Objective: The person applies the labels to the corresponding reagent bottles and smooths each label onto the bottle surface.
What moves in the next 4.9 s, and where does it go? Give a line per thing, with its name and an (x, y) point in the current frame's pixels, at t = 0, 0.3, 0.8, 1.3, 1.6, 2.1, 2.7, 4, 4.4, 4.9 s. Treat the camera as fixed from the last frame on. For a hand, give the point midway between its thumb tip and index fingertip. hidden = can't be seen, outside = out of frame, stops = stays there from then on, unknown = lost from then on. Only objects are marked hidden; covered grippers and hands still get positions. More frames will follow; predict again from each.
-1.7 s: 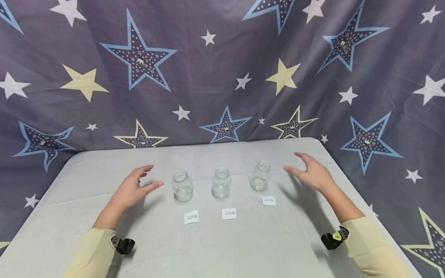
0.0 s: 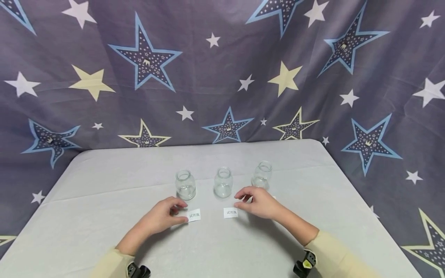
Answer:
right hand: (231, 202) (219, 205) (198, 212) (191, 214) (191, 215) (192, 211) (194, 210) (191, 209) (193, 209) (198, 208)

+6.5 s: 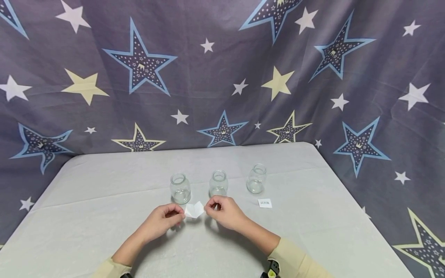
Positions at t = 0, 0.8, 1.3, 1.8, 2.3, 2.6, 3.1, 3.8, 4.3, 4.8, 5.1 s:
white label with writing: (198, 208) (205, 206) (206, 205) (207, 205) (207, 207) (206, 207) (204, 207) (199, 207) stops
glossy label backing paper: (191, 212) (192, 211) (192, 213) (187, 218) stops
left hand: (181, 214) (181, 215) (181, 217) (177, 222) (175, 223) (174, 223) (175, 216) (191, 210) (195, 209) stops
right hand: (202, 209) (210, 205) (212, 204) (212, 204) (211, 205) (211, 206) (209, 206) (203, 206) (199, 209) (196, 208) (195, 208)

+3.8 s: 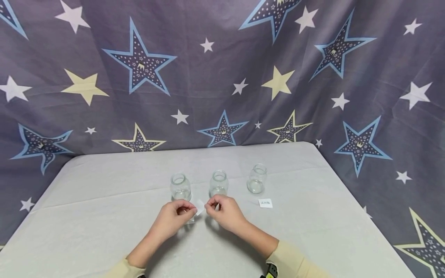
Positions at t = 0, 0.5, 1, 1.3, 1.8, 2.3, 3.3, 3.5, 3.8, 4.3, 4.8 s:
white label with writing: (200, 207) (200, 208) (200, 208) (199, 207) (198, 204) (195, 204) (185, 203) (183, 201) stops
left hand: (192, 210) (195, 209) (194, 207) (195, 206) (191, 207) (186, 207) (176, 205) (174, 204) (174, 204) (174, 202) (172, 201)
right hand: (203, 206) (200, 209) (196, 208) (195, 208) (197, 208) (198, 203) (188, 201) (186, 200) (185, 200) stops

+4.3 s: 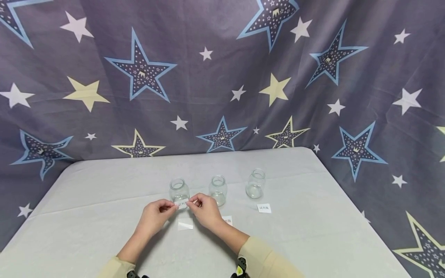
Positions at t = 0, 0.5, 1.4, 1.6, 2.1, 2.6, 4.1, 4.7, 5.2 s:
left hand: (172, 206) (171, 205) (168, 199) (169, 194) (169, 194) (168, 194) (168, 199) (170, 207) (186, 213)
right hand: (184, 202) (184, 201) (183, 194) (181, 192) (181, 192) (184, 191) (185, 194) (187, 202) (196, 209)

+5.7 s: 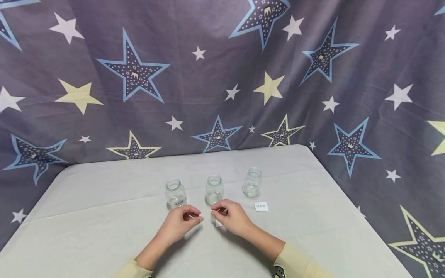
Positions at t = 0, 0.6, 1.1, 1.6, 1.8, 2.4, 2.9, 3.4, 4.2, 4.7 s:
white label with writing: (219, 222) (219, 222) (219, 222) (221, 221) (221, 221) (222, 219) (222, 217) (221, 216) (218, 215) (217, 213)
left hand: (197, 215) (206, 218) (211, 219) (209, 221) (210, 222) (210, 221) (209, 218) (211, 220) (211, 215) (211, 213)
right hand: (208, 210) (217, 215) (219, 218) (217, 220) (216, 220) (218, 219) (217, 217) (216, 217) (214, 216) (213, 215)

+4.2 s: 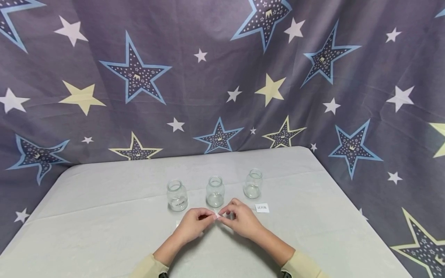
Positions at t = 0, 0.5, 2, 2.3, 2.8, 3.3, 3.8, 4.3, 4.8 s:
white label with writing: (219, 215) (217, 214) (221, 214) (222, 211) (224, 207) (227, 206) (231, 205) (234, 203) (234, 202)
glossy label backing paper: hidden hidden hidden (218, 217) (220, 213) (222, 213) (224, 213) (224, 214) (227, 220)
left hand: (212, 216) (212, 214) (214, 217) (214, 218) (213, 219) (214, 219) (214, 219) (215, 220) (219, 225)
right hand: (215, 217) (213, 216) (220, 211) (223, 209) (227, 205) (230, 204) (233, 203) (237, 200) (237, 200)

